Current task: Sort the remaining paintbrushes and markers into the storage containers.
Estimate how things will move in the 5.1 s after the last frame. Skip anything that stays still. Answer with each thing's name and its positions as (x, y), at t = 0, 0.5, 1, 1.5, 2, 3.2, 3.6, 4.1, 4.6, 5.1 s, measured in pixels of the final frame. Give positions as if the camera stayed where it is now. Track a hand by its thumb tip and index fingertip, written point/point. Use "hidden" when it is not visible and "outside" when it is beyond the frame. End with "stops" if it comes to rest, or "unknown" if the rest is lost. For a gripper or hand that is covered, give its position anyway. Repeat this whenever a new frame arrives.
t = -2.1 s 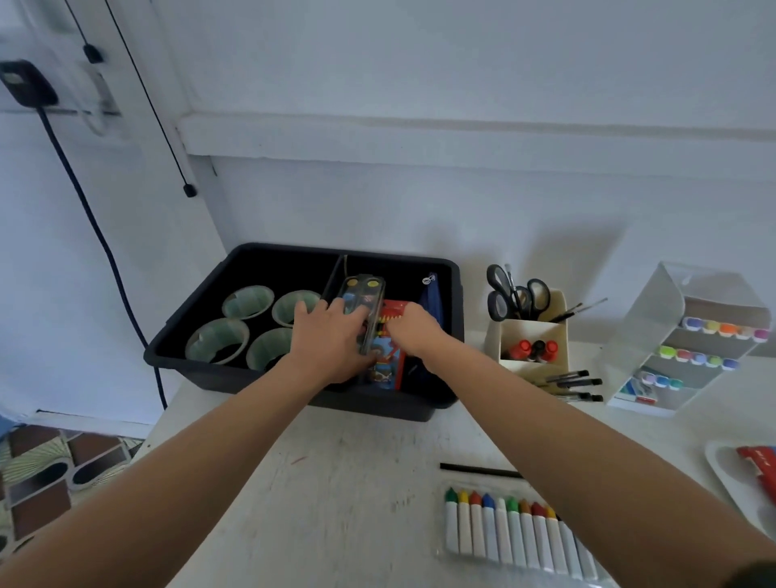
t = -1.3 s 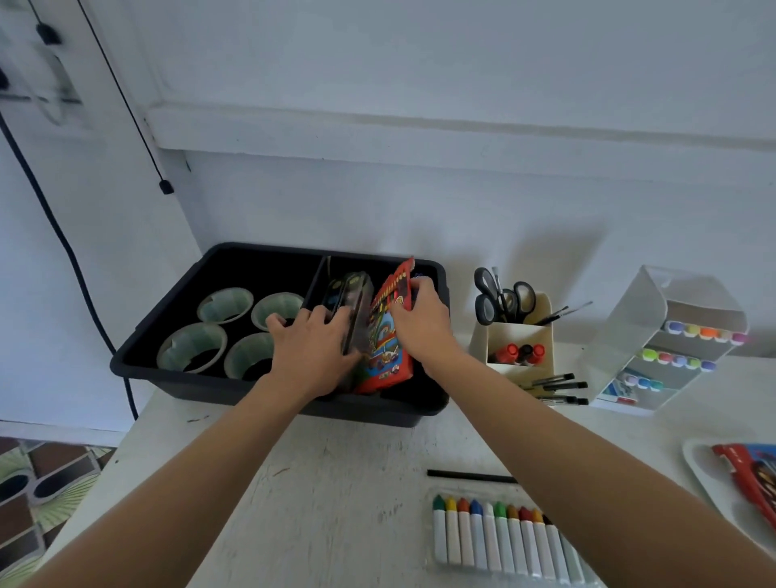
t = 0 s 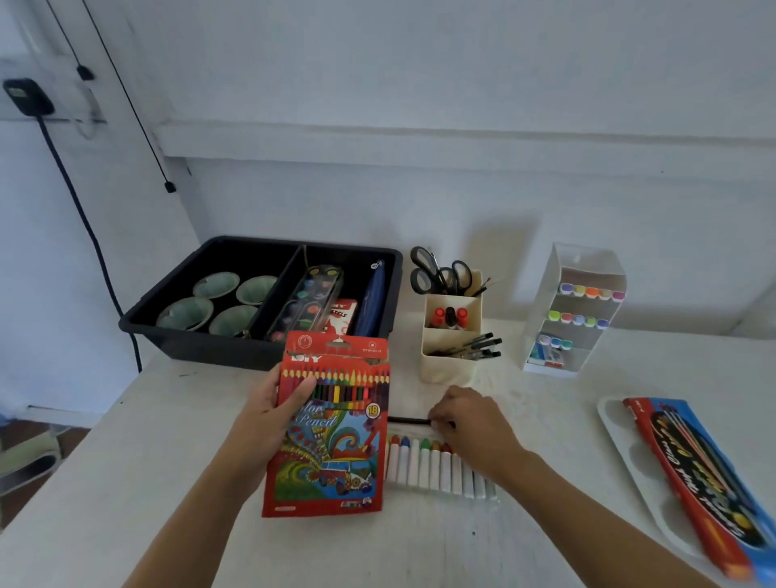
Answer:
red colored pencil box: (330, 424) (323, 432) (309, 450) (312, 450) (337, 442) (345, 426) (340, 429) (335, 351) (358, 308) (367, 306)
black pencil: (422, 422) (414, 338) (378, 369) (358, 366) (377, 337) hidden hidden hidden hidden hidden
clear watercolor pan set: (307, 304) (307, 304) (307, 304) (307, 304) (307, 304) (307, 304) (307, 304) (310, 296) (313, 289) (316, 294)
left hand: (314, 379)/(317, 369) (304, 387)/(305, 376) (308, 394)/(314, 377) (311, 388)/(315, 369) (337, 393)/(332, 365) (345, 380)/(335, 362) (343, 379)/(334, 360) (331, 297)/(324, 295) (314, 306)/(307, 300) (333, 327)/(317, 291)
right hand: (433, 414)/(424, 412) (438, 363)/(434, 361) (400, 362)/(384, 360) (359, 352)/(349, 338) (377, 319)/(384, 289) (353, 352)/(349, 334) (345, 371)/(341, 354) (356, 344)/(365, 327) (385, 279)/(393, 271) (384, 285)/(399, 266)

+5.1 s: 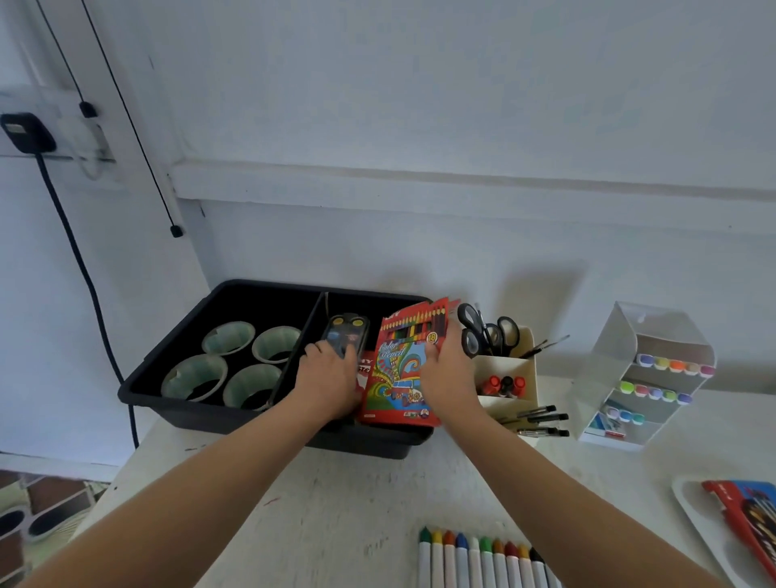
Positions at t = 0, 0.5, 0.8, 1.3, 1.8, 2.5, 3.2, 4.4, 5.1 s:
red colored pencil box: (404, 365) (408, 365) (401, 362) (362, 366) (351, 382) (365, 386) (368, 379) stops
clear watercolor pan set: (342, 347) (349, 350) (342, 349) (309, 334) (316, 337) (339, 343) (335, 354) (326, 364) (326, 364)
clear tray of paint tubes: (487, 565) (487, 565) (487, 565) (487, 565) (487, 565) (487, 565) (487, 565) (487, 565) (529, 568)
blue and red water colour box: (749, 521) (749, 521) (749, 521) (749, 521) (749, 521) (749, 521) (749, 521) (749, 521) (702, 517)
left hand: (362, 386)/(342, 343) (371, 391)/(350, 342) (357, 376)/(341, 335) (328, 343)/(309, 304) (333, 350)/(316, 310) (361, 366)/(346, 326) (352, 373)/(354, 348) (464, 455)/(466, 463) outside/(606, 555)
right hand: (429, 346)/(442, 322) (432, 355)/(446, 323) (443, 348)/(448, 325) (383, 352)/(397, 328) (349, 387)/(376, 359) (375, 369)/(366, 356) (399, 410)/(395, 381) (485, 437)/(476, 437) (750, 570)/outside

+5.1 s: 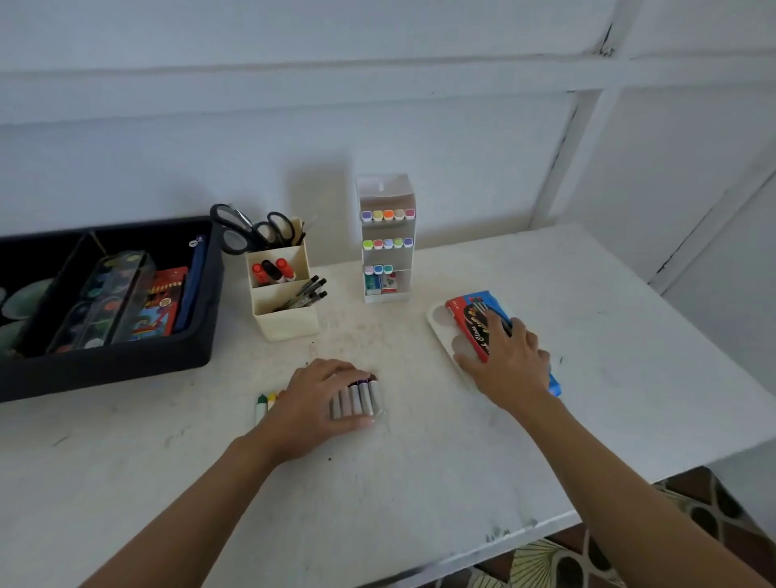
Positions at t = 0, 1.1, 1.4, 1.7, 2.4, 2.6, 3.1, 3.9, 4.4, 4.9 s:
clear tray of paint tubes: (321, 405) (241, 424) (241, 424) (241, 424) (231, 420) (237, 416) (236, 399) (223, 408) (253, 410) (264, 403)
blue and red water colour box: (498, 341) (317, 362) (244, 387) (163, 399) (69, 446) (74, 446) (75, 445) (100, 435) (134, 437) (160, 429)
left hand: (371, 414)/(368, 373) (277, 405)/(262, 340) (260, 431)/(247, 347) (159, 450)/(149, 374) (137, 477)/(129, 391) (148, 466)/(139, 392) (145, 480)/(144, 394) (168, 465)/(169, 380) (197, 462)/(194, 386) (221, 444)/(213, 376)
right hand: (460, 347)/(494, 314) (343, 397)/(311, 335) (281, 413)/(244, 347) (227, 412)/(220, 338) (223, 451)/(216, 395) (228, 443)/(222, 390) (228, 428)/(227, 373) (228, 429)/(216, 372) (261, 434)/(261, 379) (260, 434)/(270, 358)

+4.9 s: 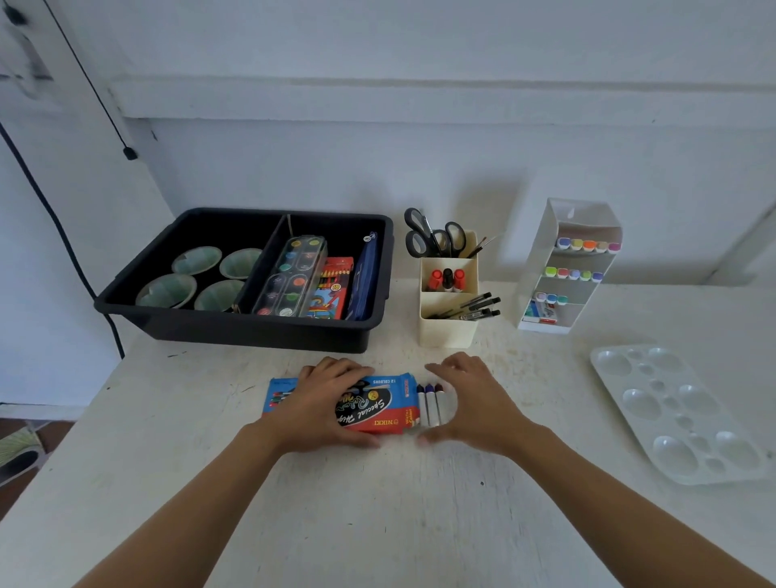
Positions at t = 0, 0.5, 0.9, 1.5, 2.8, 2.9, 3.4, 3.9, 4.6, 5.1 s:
clear tray of paint tubes: (427, 406) (443, 393) hidden hidden hidden hidden hidden hidden hidden hidden
blue and red water colour box: (342, 405) (361, 395) (369, 392) (379, 392) (379, 383) (379, 384) (378, 383) (378, 383) (373, 396) (320, 351)
left hand: (379, 433)/(372, 366) (401, 421)/(394, 363) (413, 420)/(406, 361) (418, 418)/(414, 357) (427, 410)/(415, 346) (427, 411)/(415, 346) (428, 409)/(417, 345) (428, 411)/(418, 347) (376, 388)/(365, 374) (302, 343)/(303, 344)
right hand: (413, 434)/(425, 361) (427, 425)/(435, 365) (428, 425)/(424, 390) (441, 365)/(444, 357) (432, 366)/(445, 362) (432, 367)/(442, 363) (434, 364)/(435, 365) (434, 368)/(430, 357) (426, 347)/(417, 338) (372, 282)/(371, 271)

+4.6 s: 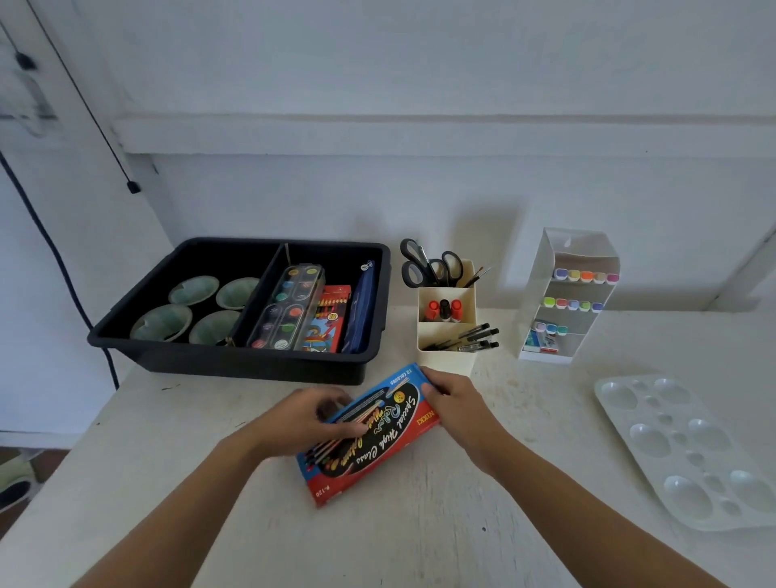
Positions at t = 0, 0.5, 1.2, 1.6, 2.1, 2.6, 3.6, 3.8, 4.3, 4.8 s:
blue and red water colour box: (367, 433) (313, 389) (324, 291) (333, 313) (337, 323) (335, 323) (328, 317) stops
white plastic paint palette: (685, 447) (685, 447) (685, 447) (685, 447) (685, 447) (685, 447) (685, 447) (685, 447) (583, 441) (531, 401)
left hand: (370, 426)/(360, 409) (292, 382)/(294, 381) (307, 292)/(307, 278) (315, 310)/(306, 315) (328, 329)/(329, 306) (349, 339)/(339, 298) (461, 341)/(459, 354) (560, 377)/(552, 384) (623, 418)/(594, 406) (557, 424)/(574, 385)
right hand: (422, 380)/(413, 370) (365, 317)/(365, 304) (340, 250)/(350, 241) (337, 279)/(343, 268) (342, 292)/(347, 281) (343, 290)/(348, 279) (493, 301)/(486, 303) (597, 351)/(589, 349) (658, 422)/(688, 401) (628, 387)/(644, 360)

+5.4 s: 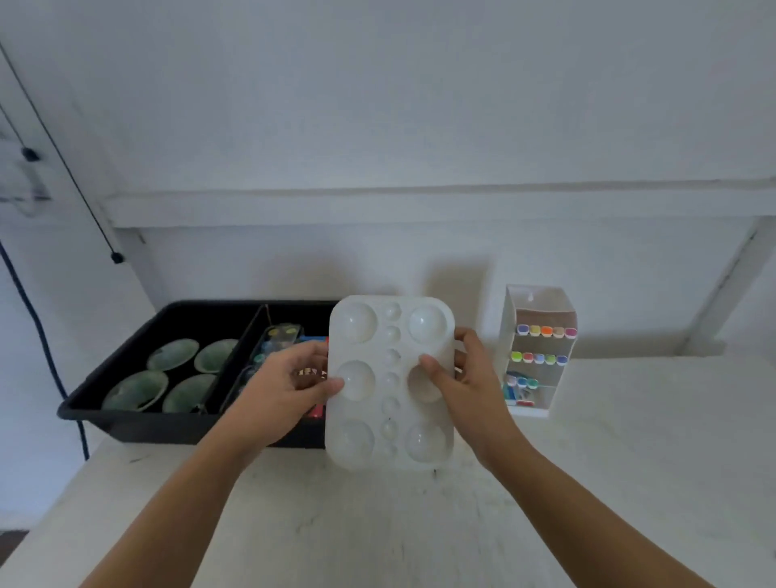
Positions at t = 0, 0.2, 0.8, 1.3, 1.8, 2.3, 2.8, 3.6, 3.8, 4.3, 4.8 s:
white plastic paint palette: (390, 381) (352, 342) (322, 275) (323, 296) (320, 299) (310, 296) stops
bunch of black-capped pens: (441, 391) (441, 391) (441, 391) (441, 391) (441, 391) (441, 391) (441, 391) (441, 391) (441, 391) (435, 394) (420, 391)
left hand: (341, 382)/(350, 361) (293, 331)/(300, 319) (291, 356)/(293, 331) (300, 372)/(299, 344) (301, 366)/(302, 353) (306, 397)/(310, 406) (316, 420)/(308, 430) (396, 406)/(392, 374) (399, 414)/(381, 388) (418, 419)/(402, 383) (413, 400)/(421, 380)
right hand: (422, 354)/(436, 333) (373, 312)/(384, 297) (334, 264)/(329, 258) (336, 286)/(334, 276) (344, 288)/(345, 263) (331, 297)/(354, 269) (318, 320)/(327, 314) (470, 377)/(463, 384) (473, 406)/(480, 397) (424, 405)/(430, 382) (421, 399)/(419, 382)

